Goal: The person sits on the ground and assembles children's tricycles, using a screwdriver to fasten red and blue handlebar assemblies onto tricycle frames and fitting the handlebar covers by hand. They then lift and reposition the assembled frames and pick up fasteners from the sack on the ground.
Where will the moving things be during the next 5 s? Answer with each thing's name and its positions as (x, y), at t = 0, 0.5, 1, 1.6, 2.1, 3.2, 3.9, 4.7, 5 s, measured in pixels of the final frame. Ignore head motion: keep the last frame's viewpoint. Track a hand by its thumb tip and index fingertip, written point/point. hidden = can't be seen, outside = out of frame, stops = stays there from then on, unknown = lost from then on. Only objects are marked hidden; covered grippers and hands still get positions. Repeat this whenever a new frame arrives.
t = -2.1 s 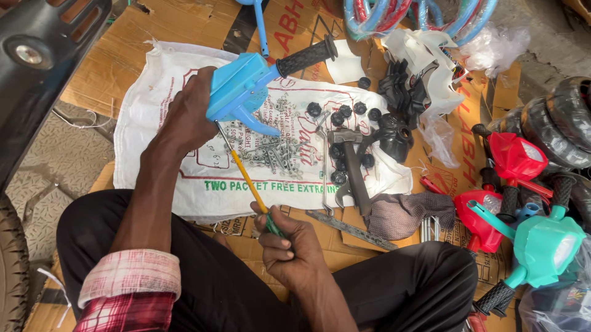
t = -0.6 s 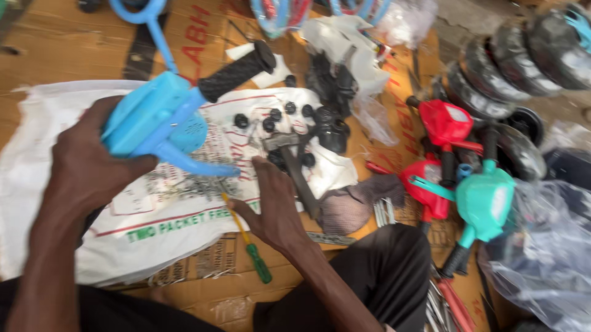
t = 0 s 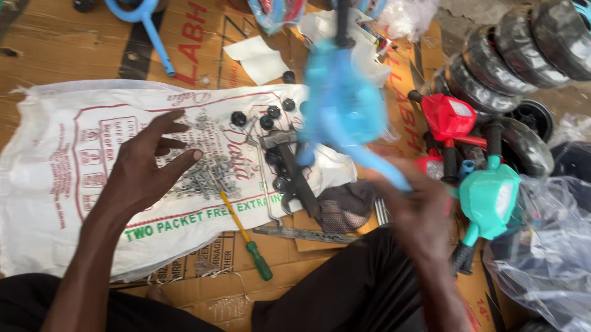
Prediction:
blue handlebar assembly with black grips: (342, 103) hidden hidden (541, 164) (521, 177) stops
sheet of round blue stickers with white back: (257, 60) (257, 60) (257, 60) (257, 60) (257, 60) (254, 53) (246, 52) (367, 72) (367, 72)
black plastic housing: (330, 125) (330, 125) (330, 125) (330, 125) (328, 117) (353, 102) stops
left hand: (196, 158)/(181, 118) (170, 145)/(162, 129) (173, 154)/(167, 142) (165, 151)/(157, 140) (169, 143)/(159, 131) (176, 128)/(166, 113) (162, 127)/(150, 114) (158, 129)/(146, 121) (160, 130)/(150, 120)
right hand: (375, 178)/(379, 164) (501, 170)/(507, 167) (510, 195)/(514, 199) (503, 183)/(510, 187) (315, 125)/(345, 110) (270, 66)/(283, 57) (269, 61)/(275, 65) (286, 71)/(280, 59) (285, 79)/(288, 69)

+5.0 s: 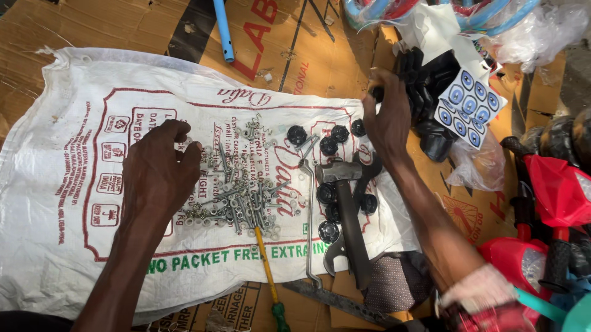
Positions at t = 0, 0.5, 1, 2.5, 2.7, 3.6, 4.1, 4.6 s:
yellow and green screwdriver: (269, 275) (269, 275) (269, 275) (254, 282) (258, 278) (400, 270) (505, 263) (505, 263)
hammer: (349, 217) (346, 211) (409, 219) (464, 247) stops
dark open-ended spanner: (351, 214) (351, 214) (351, 214) (352, 211) (353, 206) (504, 192) (488, 223) (488, 223)
bent silver socket wrench: (310, 214) (310, 214) (310, 214) (341, 230) (346, 227) (498, 206) (469, 252) (469, 252)
steel ruler: (340, 304) (340, 304) (340, 304) (340, 304) (340, 304) outside outside (503, 220)
small black round cap: (377, 93) (368, 208) stops
left hand: (196, 146)/(186, 129) (212, 164)/(204, 150) (210, 172)/(204, 166) (261, 257)/(248, 274) (265, 250)/(257, 268) (329, 296)/(330, 290) (329, 318)/(329, 304) (217, 207)/(211, 181)
right hand: (366, 102)/(374, 89) (333, 231)/(358, 216) (407, 235)/(410, 223) (331, 236)/(360, 227) (343, 237)/(344, 236) (472, 234)/(491, 234) (429, 291)/(436, 258) (482, 235)/(491, 220)

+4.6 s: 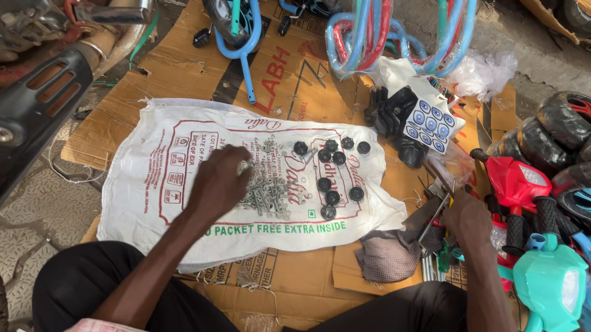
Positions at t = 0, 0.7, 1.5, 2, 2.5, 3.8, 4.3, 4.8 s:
steel ruler: (441, 180) (415, 173) (415, 173) (415, 173) (415, 173) hidden (427, 193) (374, 69)
bundle of coloured bent frame tubes: (395, 39) (395, 39) (387, 34) (389, 35) (341, 45) (353, 72) (353, 70) (352, 67)
left hand: (251, 171)/(248, 156) (220, 151)/(192, 136) (218, 150)/(202, 141) (228, 145)/(214, 135) (256, 142)/(245, 133) (307, 9)/(283, 19) unknown
right hand: (445, 207)/(451, 197) (304, 166)/(311, 156) (355, 34)/(390, 24) (387, 18)/outside (308, 27)/outside (396, 190)/(417, 184) (426, 190)/(427, 188) (355, 117)/(359, 110)

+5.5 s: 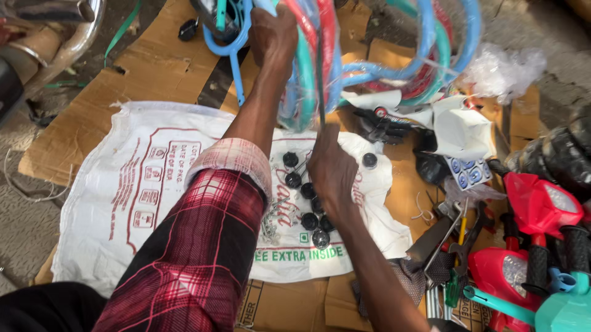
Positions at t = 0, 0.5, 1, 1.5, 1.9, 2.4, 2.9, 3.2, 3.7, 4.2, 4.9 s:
steel ruler: (320, 78) (309, 42) (329, 43) (423, 206) (419, 210) (412, 218) (405, 216) (404, 215) (394, 226) (394, 226) (394, 210)
bundle of coloured bent frame tubes: (356, 65) (354, 60) (351, 61) (357, 67) (369, 93) (381, 94) (367, 81) (339, 83) (319, 86) (331, 103) (373, 94)
left hand: outside/(269, 15) outside/(262, 13) outside/(261, 11) (293, 7)/(271, 17) (324, 60)/(287, 57) (354, 105)/(294, 72) (322, 87)/(249, 67) (271, 96)/(222, 71) (217, 110)/(205, 82) (238, 56)/(195, 42) (383, 24)/(374, 28)
right hand: (322, 131)/(329, 129) (319, 109)/(325, 105) (322, 115)/(329, 114) (402, 226)/(401, 224) (404, 236)/(412, 226) (404, 235)/(409, 223) (395, 238)/(406, 223) (386, 236)/(401, 223) (418, 213)/(411, 210) (440, 130)/(464, 112) (362, 223)/(380, 213)

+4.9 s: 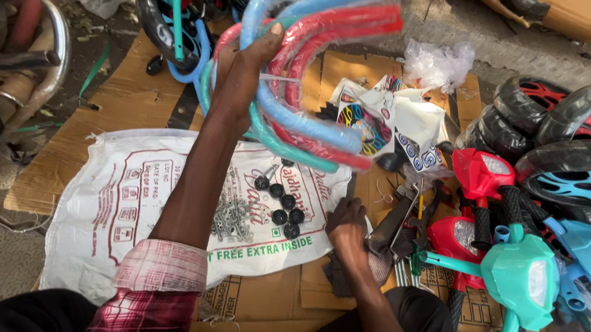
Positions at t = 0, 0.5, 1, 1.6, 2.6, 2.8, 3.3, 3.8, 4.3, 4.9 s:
steel ruler: (351, 192) (359, 209) (319, 123) (282, 118) (333, 131) (346, 160) (350, 202) (313, 174) (321, 146) (314, 153)
bundle of coloured bent frame tubes: (291, 88) (288, 64) (287, 68) (282, 77) (288, 90) (292, 91) (231, 101) (217, 127) (228, 123) (227, 133)
left hand: (279, 33)/(283, 38) (273, 10)/(277, 31) (278, 17)/(277, 37) (287, 51)/(273, 46) (277, 47)/(258, 47) (271, 44)/(253, 55) (169, 54)/(178, 57) (146, 129)/(154, 126) (163, 139)/(171, 144) (157, 157)/(162, 156)
right hand: (329, 210)/(344, 198) (359, 212)/(368, 202) (336, 173)/(350, 147) (317, 153)/(316, 134) (359, 208)/(376, 176) (359, 224)/(368, 202) (358, 245)/(360, 229) (320, 191)/(324, 179) (320, 165)/(316, 162) (308, 176)/(315, 164)

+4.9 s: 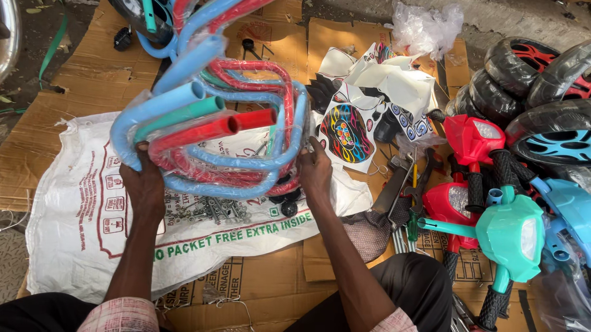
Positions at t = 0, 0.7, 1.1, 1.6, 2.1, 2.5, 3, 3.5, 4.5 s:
steel ruler: (310, 127) (302, 120) (297, 109) (305, 158) (285, 153) (287, 114) (310, 136) (281, 209) (348, 195)
bundle of coloured bent frame tubes: (217, 111) (209, 113) (209, 119) (207, 119) (206, 116) (205, 117) (204, 115) stops
left hand: (144, 141)/(148, 140) (284, 162)/(260, 142) (277, 156)/(262, 158) (276, 148)/(263, 159) (274, 146)/(265, 158) (273, 145)/(262, 157) (271, 142)/(261, 156) (269, 139)/(261, 153) (266, 140)/(253, 140)
right hand: (305, 152)/(311, 139) (300, 140)/(301, 137) (297, 128)/(302, 119) (300, 187)/(308, 170) (281, 193)/(288, 171) (285, 146)/(292, 133) (297, 175)/(308, 156) (277, 247)/(289, 222) (341, 214)/(362, 198)

